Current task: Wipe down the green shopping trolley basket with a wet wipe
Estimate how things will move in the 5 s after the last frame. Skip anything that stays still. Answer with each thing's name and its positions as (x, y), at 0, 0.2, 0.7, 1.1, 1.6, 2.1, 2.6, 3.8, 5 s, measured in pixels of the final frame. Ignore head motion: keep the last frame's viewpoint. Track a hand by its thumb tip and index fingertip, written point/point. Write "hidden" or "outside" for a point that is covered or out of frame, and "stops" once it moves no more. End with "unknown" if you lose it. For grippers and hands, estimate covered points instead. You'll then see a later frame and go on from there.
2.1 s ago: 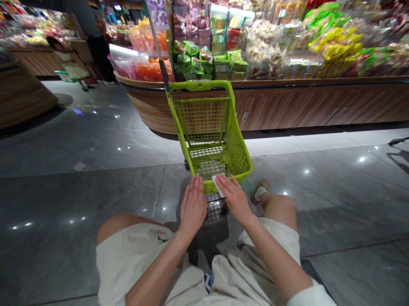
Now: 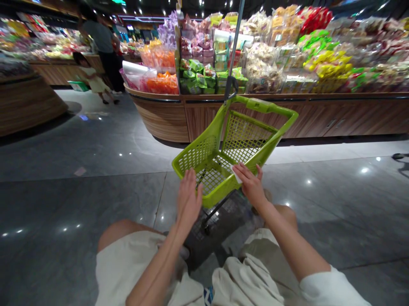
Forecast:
white wet wipe: (236, 173) (233, 174) (250, 169) (227, 183) (228, 186) (236, 179) (245, 173) (227, 184) (246, 175)
left hand: (200, 185)/(195, 170) (215, 202)/(213, 182) (213, 202)/(212, 182) (215, 204)/(213, 183) (218, 206)/(216, 185) (219, 208)/(217, 186) (221, 207)/(218, 186) (225, 206)/(220, 187) (225, 207)/(221, 187)
right hand: (244, 178)/(232, 166) (237, 183)/(226, 171) (255, 177)/(244, 163) (238, 187)/(224, 177) (241, 190)/(226, 180) (246, 185)/(231, 175) (252, 181)/(237, 171) (239, 194)/(224, 184) (252, 185)/(237, 172)

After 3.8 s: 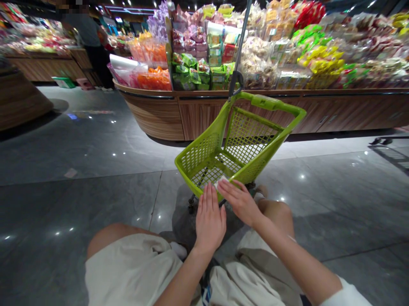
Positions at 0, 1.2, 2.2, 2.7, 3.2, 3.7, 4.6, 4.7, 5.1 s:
white wet wipe: (222, 183) (241, 173) (238, 175) (222, 183) (220, 185) (220, 186) (221, 188) (236, 177) (228, 183)
right hand: (235, 192)/(219, 182) (248, 183)/(232, 170) (246, 189)/(231, 175) (237, 196)/(222, 183) (234, 197)/(218, 187) (239, 194)/(221, 185) (238, 196)/(220, 186) (248, 185)/(231, 173) (244, 190)/(227, 181)

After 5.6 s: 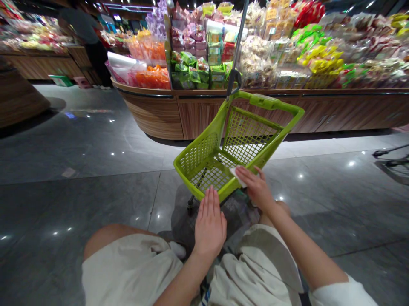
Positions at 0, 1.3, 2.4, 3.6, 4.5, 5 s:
white wet wipe: (238, 175) (220, 184) (243, 171) (240, 172) (234, 180) (222, 188)
right hand: (249, 185)/(232, 172) (229, 203)/(215, 193) (251, 179)/(239, 165) (248, 180)/(236, 167) (246, 184)/(231, 175) (238, 195)/(221, 186)

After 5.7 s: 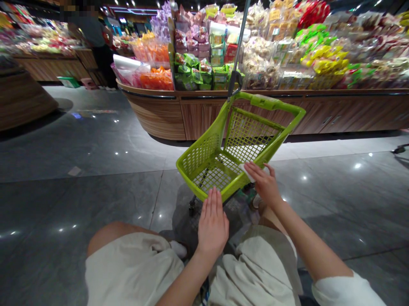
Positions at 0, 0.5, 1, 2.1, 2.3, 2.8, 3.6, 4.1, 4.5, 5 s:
white wet wipe: (247, 172) (239, 176) (229, 182) (234, 179) (241, 171) (246, 167) (221, 187) (221, 185) (224, 182) (229, 177)
right hand: (256, 180)/(241, 167) (252, 183)/(236, 171) (244, 186)/(228, 176) (248, 185)/(233, 175) (250, 183)/(236, 169) (253, 178)/(239, 165) (239, 195)/(222, 186) (237, 196)/(219, 187) (239, 194)/(223, 180) (240, 191)/(226, 177)

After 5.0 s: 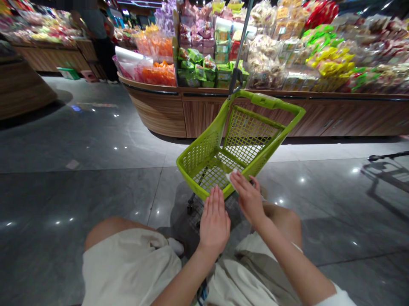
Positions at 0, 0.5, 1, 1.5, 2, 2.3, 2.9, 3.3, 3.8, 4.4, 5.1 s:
green shopping trolley: (228, 153) (229, 153) (229, 153) (228, 152) (228, 152) (227, 153) (222, 155) (214, 157) (210, 159) (209, 169) (210, 168)
white wet wipe: (231, 176) (236, 174) (236, 174) (234, 172) (234, 174) (247, 167) (239, 164) (222, 169) (266, 143) (273, 151) (238, 173)
left hand: (224, 211)/(221, 190) (224, 212)/(221, 190) (224, 211)/(221, 190) (223, 211)/(221, 190) (224, 211)/(222, 190) (223, 211)/(221, 190) (200, 202)/(199, 184) (198, 195)/(190, 179) (223, 189)/(218, 170) (238, 205)/(232, 183) (239, 203)/(234, 181)
right hand: (242, 191)/(229, 176) (246, 188)/(232, 174) (246, 188)/(232, 173) (245, 187)/(230, 174) (246, 189)/(231, 174) (256, 179)/(242, 166) (248, 172)/(235, 160) (232, 178)/(219, 167) (271, 153)/(259, 142) (280, 164)/(266, 150) (255, 187)/(237, 173)

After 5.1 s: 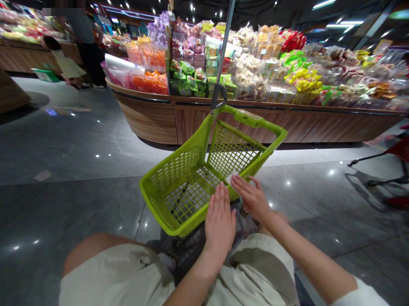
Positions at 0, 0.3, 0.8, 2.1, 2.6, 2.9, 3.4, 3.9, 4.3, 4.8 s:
white wet wipe: (231, 179) (256, 159) (254, 160) (226, 180) (238, 171) (252, 161) (242, 168) (225, 180) (234, 173) (258, 156)
right hand: (247, 192)/(231, 179) (263, 170)/(250, 158) (261, 172)/(248, 160) (243, 190)/(227, 179) (247, 183)/(235, 169) (260, 172)/(246, 161) (255, 176)/(242, 166) (240, 190)/(225, 180) (243, 184)/(231, 171) (269, 164)/(257, 154)

